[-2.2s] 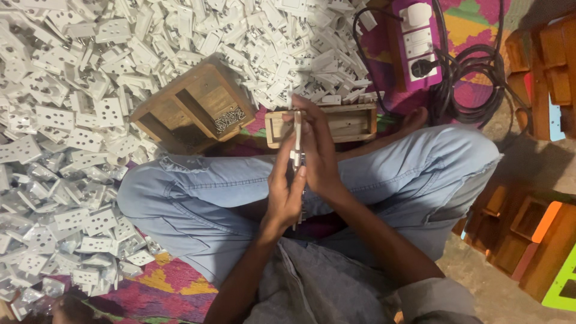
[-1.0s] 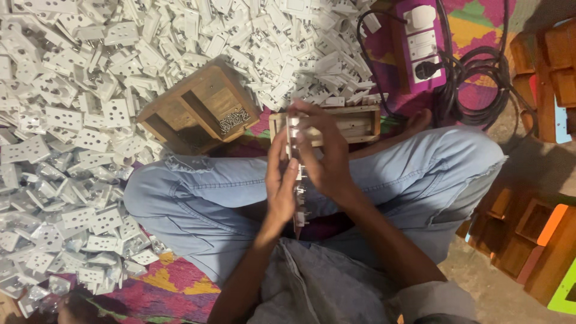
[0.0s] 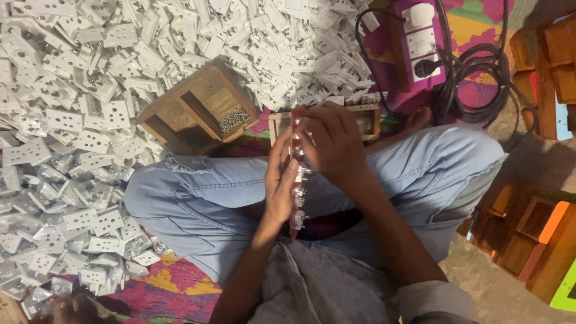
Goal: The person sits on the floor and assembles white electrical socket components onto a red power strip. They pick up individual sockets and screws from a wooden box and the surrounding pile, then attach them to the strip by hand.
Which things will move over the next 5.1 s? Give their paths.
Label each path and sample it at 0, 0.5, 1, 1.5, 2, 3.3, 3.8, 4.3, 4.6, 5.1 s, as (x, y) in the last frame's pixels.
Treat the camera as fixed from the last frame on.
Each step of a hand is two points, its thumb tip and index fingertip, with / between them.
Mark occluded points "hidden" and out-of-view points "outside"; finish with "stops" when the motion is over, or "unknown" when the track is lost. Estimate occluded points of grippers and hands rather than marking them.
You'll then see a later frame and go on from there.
red faceplate with white sockets: (295, 169) (293, 166) (296, 169) (300, 170) (302, 160) (288, 155) (292, 157) (277, 152) stops
left hand: (295, 162)/(289, 133) (296, 163)/(288, 133) (297, 163)/(290, 132) (299, 164)/(290, 135) (294, 159)/(295, 149) (288, 163)/(280, 135) (293, 164)/(283, 133) (266, 157)/(261, 130) stops
right hand: (300, 133)/(304, 125) (300, 136)/(304, 125) (298, 133)/(306, 117) (316, 120)/(307, 99) (315, 119)/(320, 102) (288, 134)/(296, 114) (297, 131)/(305, 114) (303, 123)/(297, 115) (297, 126)/(293, 116) (294, 128)/(290, 116)

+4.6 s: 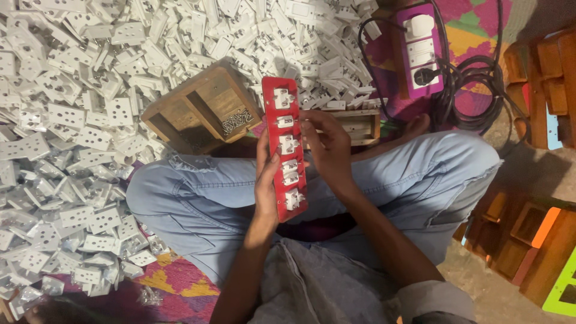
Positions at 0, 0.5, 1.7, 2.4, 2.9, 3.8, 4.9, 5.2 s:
red faceplate with white sockets: (285, 149) (285, 149) (290, 152) (283, 151) (284, 152) (306, 144) (266, 156) (265, 154)
left hand: (274, 154)/(271, 126) (275, 155)/(270, 126) (280, 159)/(279, 138) (270, 157)/(272, 139) (271, 159)/(272, 141) (310, 176)/(290, 137) (250, 160)/(272, 137) (249, 158)/(272, 138)
right hand: (306, 125)/(302, 115) (303, 126)/(300, 114) (301, 128)/(305, 114) (294, 131)/(299, 123) (296, 133)/(296, 120) (355, 125)/(313, 116) (309, 139)/(281, 125) (309, 142)/(280, 131)

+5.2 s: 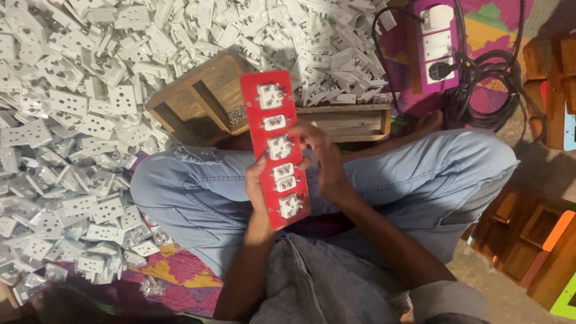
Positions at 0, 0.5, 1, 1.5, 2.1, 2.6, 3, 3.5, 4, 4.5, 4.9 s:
red faceplate with white sockets: (276, 149) (289, 146) (301, 133) (304, 134) (278, 129) (278, 130) (276, 131) (283, 128) (306, 122) (337, 106) (338, 107)
left hand: (260, 153)/(284, 132) (268, 149)/(289, 139) (284, 154)/(302, 138) (285, 159)/(305, 141) (257, 147)/(286, 129) (263, 153)/(288, 132) (258, 149)/(284, 134) (269, 152)/(280, 133) (305, 160)/(303, 135) (327, 170)/(295, 124) (314, 171)/(287, 128)
right hand: (324, 138)/(293, 126) (316, 142)/(312, 116) (335, 129)/(327, 103) (338, 130)/(330, 105) (327, 131)/(303, 123) (323, 135)/(303, 124) (314, 142)/(298, 126) (312, 142)/(317, 117) (307, 139)/(308, 112) (363, 109)/(343, 94) (353, 111)/(374, 84)

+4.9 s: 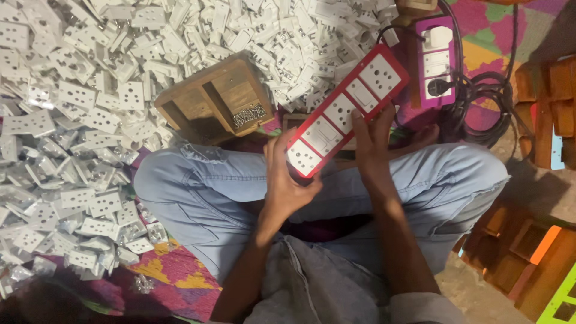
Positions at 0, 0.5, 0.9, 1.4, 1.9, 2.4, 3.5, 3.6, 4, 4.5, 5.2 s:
red faceplate with white sockets: (343, 112) (335, 124) (328, 125) (308, 128) (310, 130) (304, 131) (315, 126) (317, 125) (344, 105) (372, 100) (324, 127)
narrow wooden power strip housing: (335, 131) (335, 131) (335, 131) (335, 131) (335, 131) (331, 129) (340, 124) (341, 123) (353, 110) (376, 102) (322, 129)
left hand: (316, 172)/(294, 129) (312, 176)/(298, 132) (293, 151)/(243, 118) (272, 138)/(237, 122) (267, 138)/(241, 125) (262, 137)/(243, 127) (265, 134)/(250, 125) (266, 134)/(251, 124) (267, 135)/(254, 128) (273, 139)/(263, 130) (322, 142)/(315, 125)
right hand: (356, 117)/(377, 94) (332, 153)/(336, 108) (323, 150)/(317, 105) (315, 145)/(303, 107) (319, 146)/(313, 111) (310, 145)/(306, 112) (325, 143)/(321, 107) (327, 144)/(325, 103) (332, 132)/(352, 92) (345, 116)/(382, 88) (318, 153)/(331, 112)

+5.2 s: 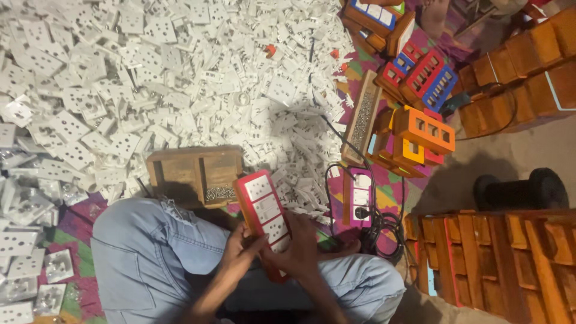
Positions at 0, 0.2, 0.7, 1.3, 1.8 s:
red faceplate with white sockets: (272, 223) (274, 221) (299, 240) (452, 251) (424, 236)
narrow wooden power strip housing: (263, 227) (269, 223) (289, 239) (435, 249) (411, 236)
left hand: (265, 235)/(263, 220) (265, 237)/(263, 219) (269, 250)/(275, 231) (274, 253)/(277, 247) (280, 251)/(281, 246)
right hand: (264, 242)/(282, 212) (288, 247)/(298, 218) (309, 285)/(304, 269) (468, 279)/(458, 265) (442, 261)/(433, 250)

